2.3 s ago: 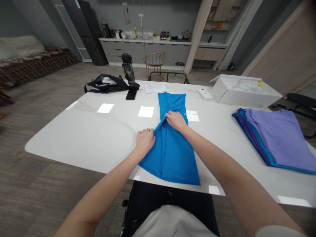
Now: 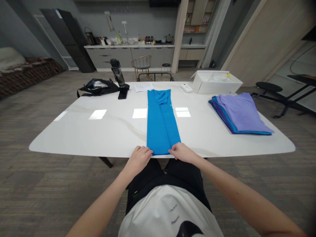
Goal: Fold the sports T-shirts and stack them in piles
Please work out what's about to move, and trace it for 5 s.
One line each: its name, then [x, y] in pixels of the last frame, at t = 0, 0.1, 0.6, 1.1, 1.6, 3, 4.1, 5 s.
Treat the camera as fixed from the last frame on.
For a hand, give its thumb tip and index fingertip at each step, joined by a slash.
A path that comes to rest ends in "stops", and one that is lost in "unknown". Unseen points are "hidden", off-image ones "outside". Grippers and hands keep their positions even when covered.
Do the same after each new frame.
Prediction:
bright blue sports T-shirt: [161, 122] [162, 122] [162, 122] [162, 123] [163, 123] [161, 101] [161, 104] [159, 99]
left hand: [151, 154]/[153, 154] [151, 155]/[154, 152] [146, 152]/[151, 153] [146, 154]/[152, 155] [145, 150]/[150, 150] [151, 85]/[151, 86] [154, 89]/[155, 88] [158, 103]/[159, 101]
right hand: [169, 150]/[174, 156] [170, 150]/[174, 154] [172, 151]/[171, 152] [175, 153]/[171, 153] [186, 149]/[181, 147] [171, 86]/[171, 88] [167, 89]/[168, 87] [162, 104]/[161, 101]

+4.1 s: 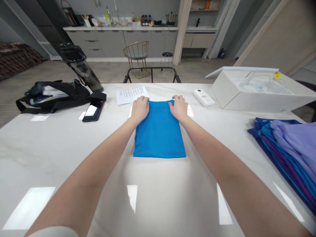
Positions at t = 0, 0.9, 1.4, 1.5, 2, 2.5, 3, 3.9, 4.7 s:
bright blue sports T-shirt: [159, 129] [157, 127] [159, 135] [159, 137] [164, 192] [165, 218] [163, 191] [164, 178] [171, 195]
left hand: [149, 103]/[150, 100] [154, 139]/[157, 130] [142, 162]/[147, 156] [140, 164]/[144, 160] outside outside/[158, 231] [163, 213]/[154, 180] [148, 141]/[144, 130] [149, 146]/[149, 141]
right hand: [170, 102]/[172, 98] [162, 140]/[161, 128] [183, 160]/[181, 154] [183, 162]/[181, 157] [204, 236]/[201, 226] outside [182, 222]/[181, 186] [169, 139]/[172, 129] [207, 161]/[205, 153]

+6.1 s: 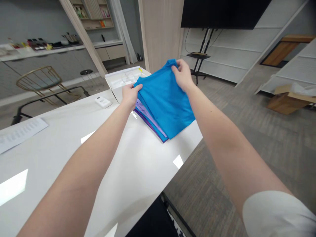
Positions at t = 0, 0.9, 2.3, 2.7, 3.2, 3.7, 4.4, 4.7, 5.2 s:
bright blue sports T-shirt: [167, 100] [161, 112] hidden hidden hidden hidden outside [1, 219] [49, 193]
left hand: [143, 87]/[140, 89] [152, 115]/[143, 112] unknown
right hand: [168, 72]/[168, 72] [167, 104]/[167, 104] outside outside outside outside [42, 168]/[38, 159] [81, 181]/[90, 173] [81, 175]/[84, 172]

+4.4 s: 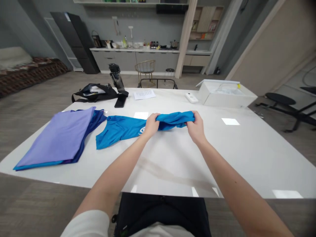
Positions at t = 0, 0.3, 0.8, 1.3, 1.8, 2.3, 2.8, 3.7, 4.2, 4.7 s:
bright blue sports T-shirt: [144, 126] [165, 132] [164, 134] [164, 141] [159, 151] [161, 149] [169, 142] stops
left hand: [156, 120]/[162, 116] [181, 140]/[186, 134] [158, 137]/[157, 133] [153, 135]/[155, 134] [143, 152]/[143, 155] [154, 134]/[156, 135] [125, 124]/[124, 127] [142, 132]/[141, 132] [135, 130]/[132, 128] [145, 127]/[143, 128]
right hand: [186, 121]/[185, 115] [200, 142]/[197, 141] [177, 137]/[177, 137] [171, 152]/[171, 151] [177, 160]/[178, 158] [160, 137]/[159, 133] [181, 132]/[182, 132] [175, 126]/[176, 127] [208, 126]/[207, 125] [183, 121]/[183, 121]

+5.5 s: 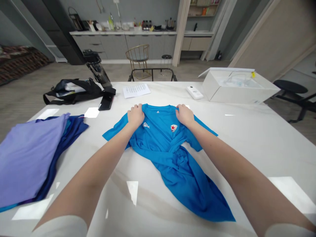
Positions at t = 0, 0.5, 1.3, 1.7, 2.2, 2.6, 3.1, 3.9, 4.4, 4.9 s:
bright blue sports T-shirt: [168, 151] [166, 149] [168, 144] [172, 145] [167, 148] [163, 155] [162, 161] [158, 163] [158, 168] [158, 173]
left hand: [141, 110]/[141, 106] [145, 112]/[141, 107] [153, 127]/[154, 122] [171, 156]/[172, 152] [160, 164]/[161, 162] [144, 174]/[146, 173] [170, 194]/[168, 177] [172, 191]/[170, 186] [128, 186]/[121, 176] [92, 206]/[100, 196]
right hand: [177, 110]/[177, 108] [174, 109]/[177, 105] [176, 123]/[174, 121] [180, 146]/[176, 145] [180, 158]/[177, 153] [191, 164]/[185, 158] [182, 182]/[181, 177] [173, 225]/[169, 219] [187, 209]/[186, 202] [223, 202]/[225, 199]

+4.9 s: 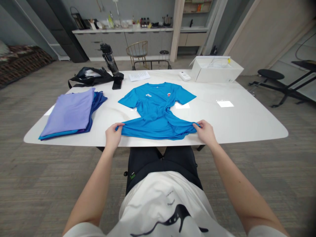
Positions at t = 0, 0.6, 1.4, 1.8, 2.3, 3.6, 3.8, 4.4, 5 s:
bright blue sports T-shirt: [157, 112] [158, 114] [158, 116] [158, 120] [159, 122] [159, 117] stops
left hand: [121, 126]/[124, 125] [135, 134]/[137, 130] [135, 100]/[135, 99] [132, 91]/[129, 91] [134, 88]/[133, 88] [136, 86]/[135, 83] [131, 89]/[131, 89] [119, 89]/[117, 89] [129, 94]/[130, 95]
right hand: [193, 123]/[195, 126] [194, 131]/[192, 129] [184, 97]/[184, 97] [184, 88]/[187, 88] [182, 85]/[183, 86] [179, 81]/[181, 80] [186, 85]/[188, 86] [194, 87]/[196, 88] [188, 89]/[191, 92]

